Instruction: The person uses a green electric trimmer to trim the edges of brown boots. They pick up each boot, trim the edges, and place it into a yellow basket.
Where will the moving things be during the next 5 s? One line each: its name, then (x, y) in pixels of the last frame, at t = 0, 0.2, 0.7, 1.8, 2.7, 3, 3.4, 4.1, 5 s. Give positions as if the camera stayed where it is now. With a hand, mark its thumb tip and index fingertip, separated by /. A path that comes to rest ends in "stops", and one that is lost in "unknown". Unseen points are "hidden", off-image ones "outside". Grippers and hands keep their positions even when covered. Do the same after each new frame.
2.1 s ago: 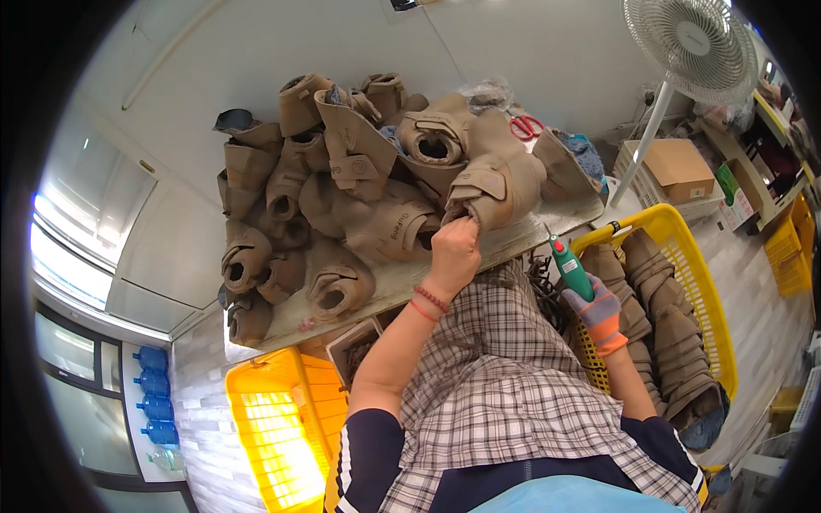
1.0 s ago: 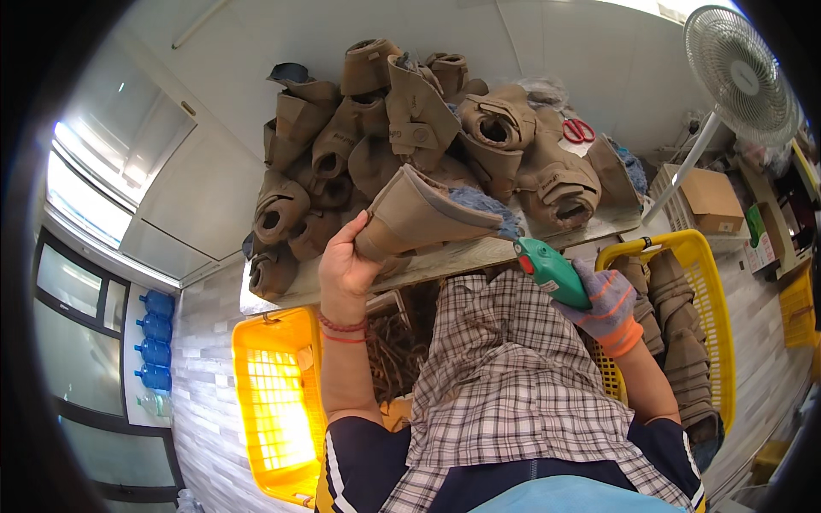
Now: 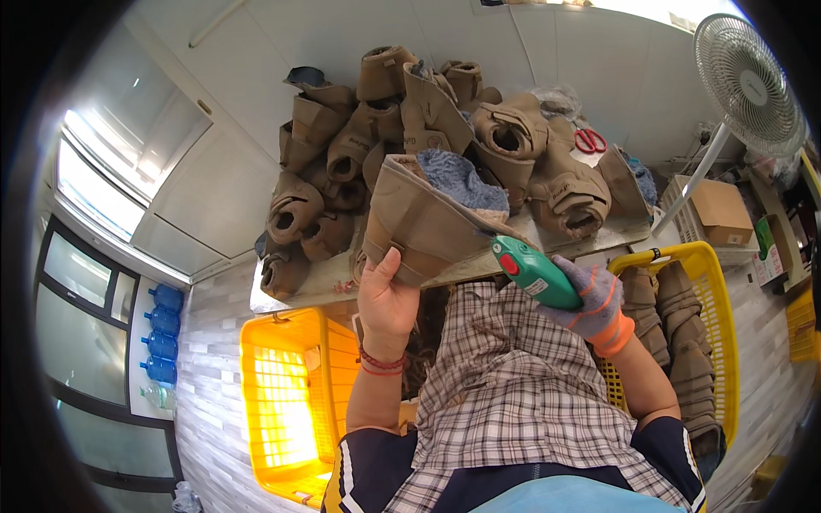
green electric trimmer: (534, 272) (529, 266) (525, 250) (597, 220) (662, 270) (659, 275) (648, 277) (574, 277) (550, 277)
brown boot upper: (428, 219) (425, 213) (426, 201) (403, 186) (336, 57) stops
brown boot upper: (570, 198) (570, 198) (570, 198) (570, 198) (570, 198) (567, 201) (534, 212) (449, 225) (454, 231)
left hand: (392, 250)/(391, 217) (409, 264)/(398, 227) (445, 279)/(442, 253) (408, 268)/(421, 237) (594, 253)/(590, 237) (578, 238)/(559, 238) (525, 233)/(519, 240) (389, 217)/(408, 207) (403, 231)/(420, 210)
right hand: (543, 306)/(559, 258) (533, 308)/(550, 257) (527, 296)/(540, 246) (597, 258)/(600, 240) (656, 295)/(657, 290) (652, 301)/(654, 296) (641, 301)/(646, 291) (581, 305)/(599, 267) (561, 303)/(576, 263)

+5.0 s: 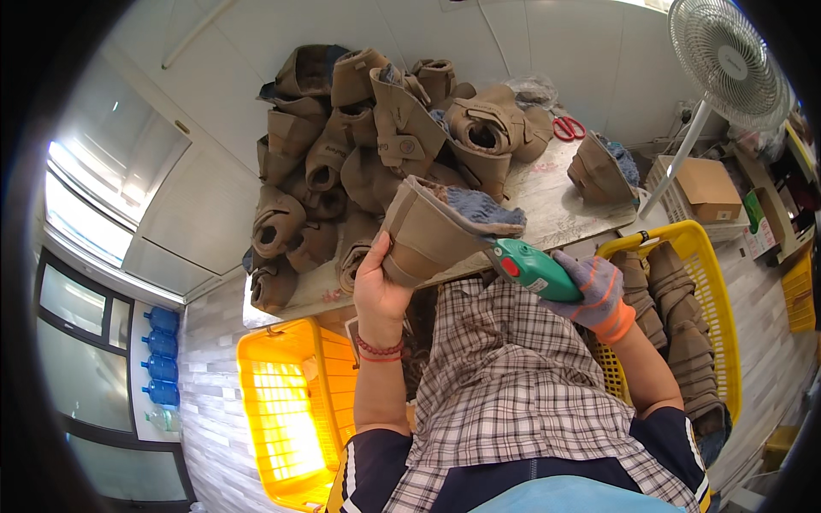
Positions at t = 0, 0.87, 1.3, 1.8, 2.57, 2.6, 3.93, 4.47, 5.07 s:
green electric trimmer: (535, 271) (520, 242) (531, 229) (599, 214) (680, 248) (681, 249) (598, 273) (593, 271) (583, 263)
brown boot upper: (436, 231) (411, 192) (424, 200) (348, 118) (306, 95) stops
brown boot upper: (600, 171) (600, 171) (600, 171) (600, 171) (600, 171) (600, 171) (502, 210) (506, 206) (510, 198)
left hand: (382, 236)/(398, 214) (443, 266)/(443, 241) (451, 273)/(472, 254) (366, 184)/(348, 157) (546, 198)/(546, 198) (554, 192)/(554, 193) (430, 190)/(463, 190) (436, 191)/(471, 182) (469, 220)/(485, 197)
right hand: (549, 296)/(559, 254) (523, 291)/(536, 238) (534, 276)/(542, 237) (595, 255)/(600, 230) (669, 271)/(670, 267) (670, 273)/(671, 269) (601, 303)/(624, 264) (594, 303)/(619, 264) (578, 305)/(598, 260)

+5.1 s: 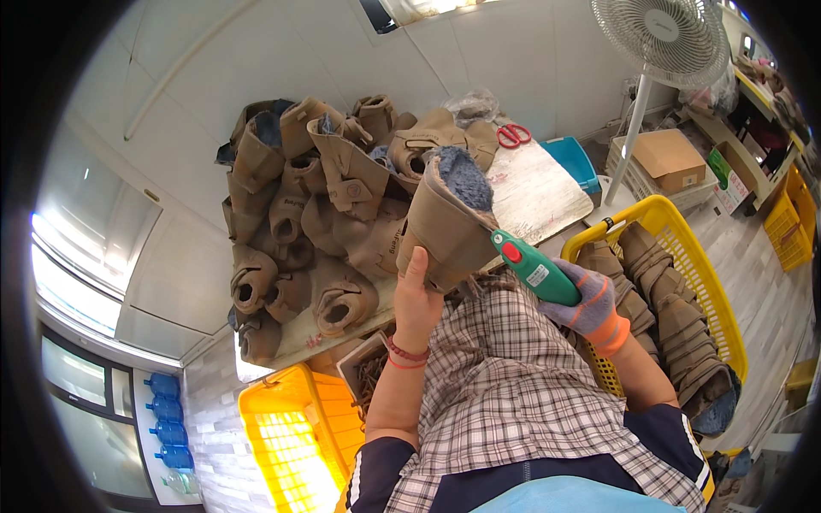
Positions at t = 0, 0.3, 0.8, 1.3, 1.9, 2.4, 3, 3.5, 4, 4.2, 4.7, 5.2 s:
green electric trimmer: (534, 268) (535, 259) (544, 246) (557, 203) (501, 197) (492, 198) (493, 206) stops
brown boot upper: (446, 223) (443, 211) (448, 216) (445, 244) (282, 108) (314, 104) (310, 114) stops
brown boot upper: hidden hidden hidden hidden hidden hidden (691, 367) (686, 367) (673, 367) (643, 326) (543, 302) (436, 312)
brown boot upper: hidden hidden hidden hidden hidden hidden (704, 391) (698, 391) (688, 383) (668, 336) (595, 280) (480, 271)
left hand: (413, 251)/(428, 226) (457, 262)/(453, 238) (487, 287)/(480, 266) (472, 316)/(455, 286) (264, 104)/(250, 95) (295, 91)/(281, 80) (274, 112)/(267, 102) (433, 185)/(445, 177) (601, 285)/(606, 287) (620, 334)/(621, 326) (517, 321)/(529, 305) (430, 348)/(428, 319)
right hand: (538, 310)/(550, 261) (539, 302)/(550, 253) (544, 287)/(552, 252) (556, 232)/(561, 220) (506, 216)/(521, 191) (495, 224)/(510, 203) (693, 340)/(708, 347) (691, 357)/(688, 369) (685, 375)/(683, 370) (649, 340)/(660, 326) (585, 264)/(572, 262) (478, 283)/(475, 279)

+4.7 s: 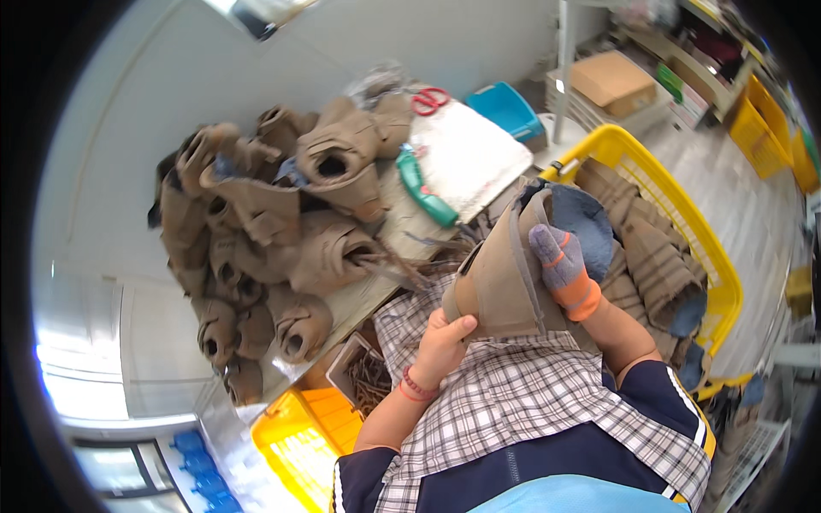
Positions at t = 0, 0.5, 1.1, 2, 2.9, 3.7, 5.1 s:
green electric trimmer: (421, 190) (421, 190) (448, 171) (466, 267) (458, 301) (466, 313) (407, 305)
brown boot upper: (490, 289) (344, 349) (307, 368) (326, 358) (333, 372) (359, 376) (359, 362)
brown boot upper: (545, 250) (408, 277) (347, 298) (362, 294) (354, 296) (367, 292) (353, 268)
left hand: (467, 317)/(478, 293) (384, 368)/(376, 335) (300, 369)/(303, 345) (307, 354)/(313, 335) (345, 376)/(340, 347) (412, 393)/(394, 376) (408, 404)/(403, 385)
right hand: (529, 235)/(514, 236) (405, 295)/(402, 290) (454, 186)/(462, 185) (500, 282)/(493, 232) (493, 326)/(485, 285) (495, 345)/(490, 305) (435, 339)/(441, 311)

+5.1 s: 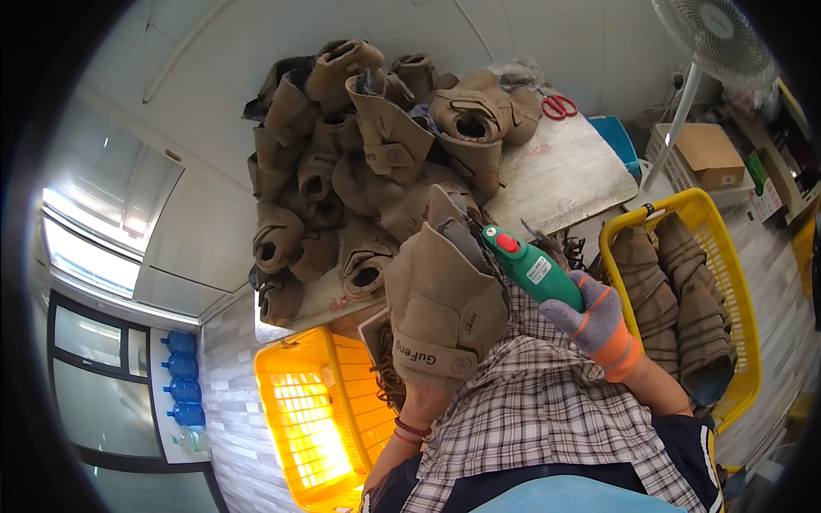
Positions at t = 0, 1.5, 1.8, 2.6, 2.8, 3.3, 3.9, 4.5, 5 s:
green electric trimmer: (531, 268) (543, 252) (557, 246) (558, 262) (552, 264) (532, 261) (520, 243) (540, 207) (547, 166)
brown boot upper: (443, 312) hidden (339, 222) stops
brown boot upper: (457, 224) (301, 239) (393, 232) (440, 235) (440, 231) (411, 212) (395, 203) (426, 215) (301, 200)
left hand: (455, 374)/(461, 353) (246, 264)/(252, 244) (326, 243)/(344, 224) (377, 235)/(399, 217) (377, 238)/(395, 215) (408, 275)/(388, 233) (440, 274)/(436, 252) (450, 295)/(458, 271) (307, 226)/(292, 226)
right hand: (542, 309)/(548, 289) (551, 293)/(567, 249) (569, 275)/(588, 230) (570, 292)/(582, 246) (563, 297)/(573, 252) (543, 307)/(547, 260) (527, 292)/(538, 249) (551, 239)/(547, 230) (539, 184)/(559, 169)

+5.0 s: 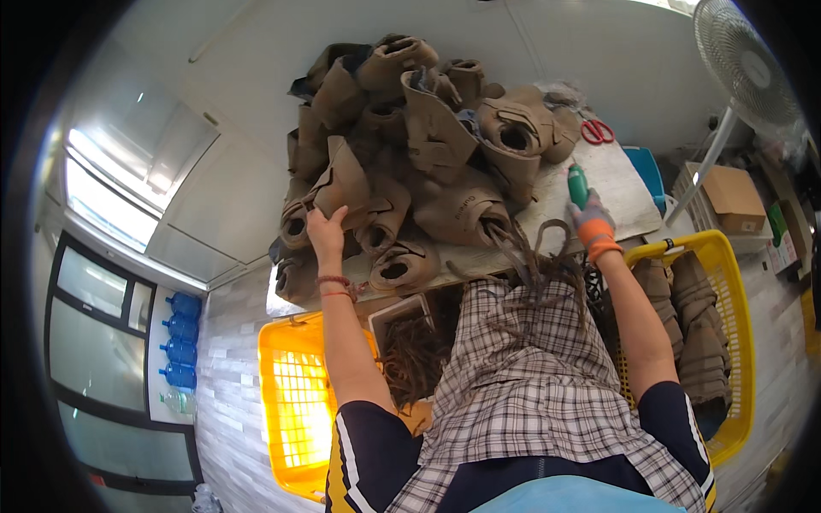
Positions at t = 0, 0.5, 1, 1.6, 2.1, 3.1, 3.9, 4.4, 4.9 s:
green electric trimmer: (579, 189) (558, 204) (558, 204) (558, 204) (558, 204) (549, 258) (584, 278) (577, 299) (558, 298)
brown boot upper: (339, 183) (330, 193) (322, 199) stops
nested pair of brown boot uppers: hidden (713, 353) (692, 347) (652, 255) (442, 240) (384, 265) (435, 269) (457, 274) (452, 256)
stack of brown boot uppers: hidden (714, 398) (697, 393) (714, 258) (603, 188) stops
left hand: (340, 209)/(325, 207) (302, 206)/(285, 208) (429, 210)/(427, 197) (613, 292)/(618, 278) (387, 295)/(389, 271) (330, 323)/(335, 301) (371, 293)/(382, 277) (390, 286)/(403, 272) (412, 311)/(409, 277)
right hand: (568, 204)/(588, 193) (654, 269)/(668, 264) (698, 377)/(694, 385) (683, 301)/(699, 263) (620, 173)/(627, 156) (557, 291)/(564, 263) (587, 313)/(599, 278) (590, 326)/(599, 288) (564, 335)/(573, 292)

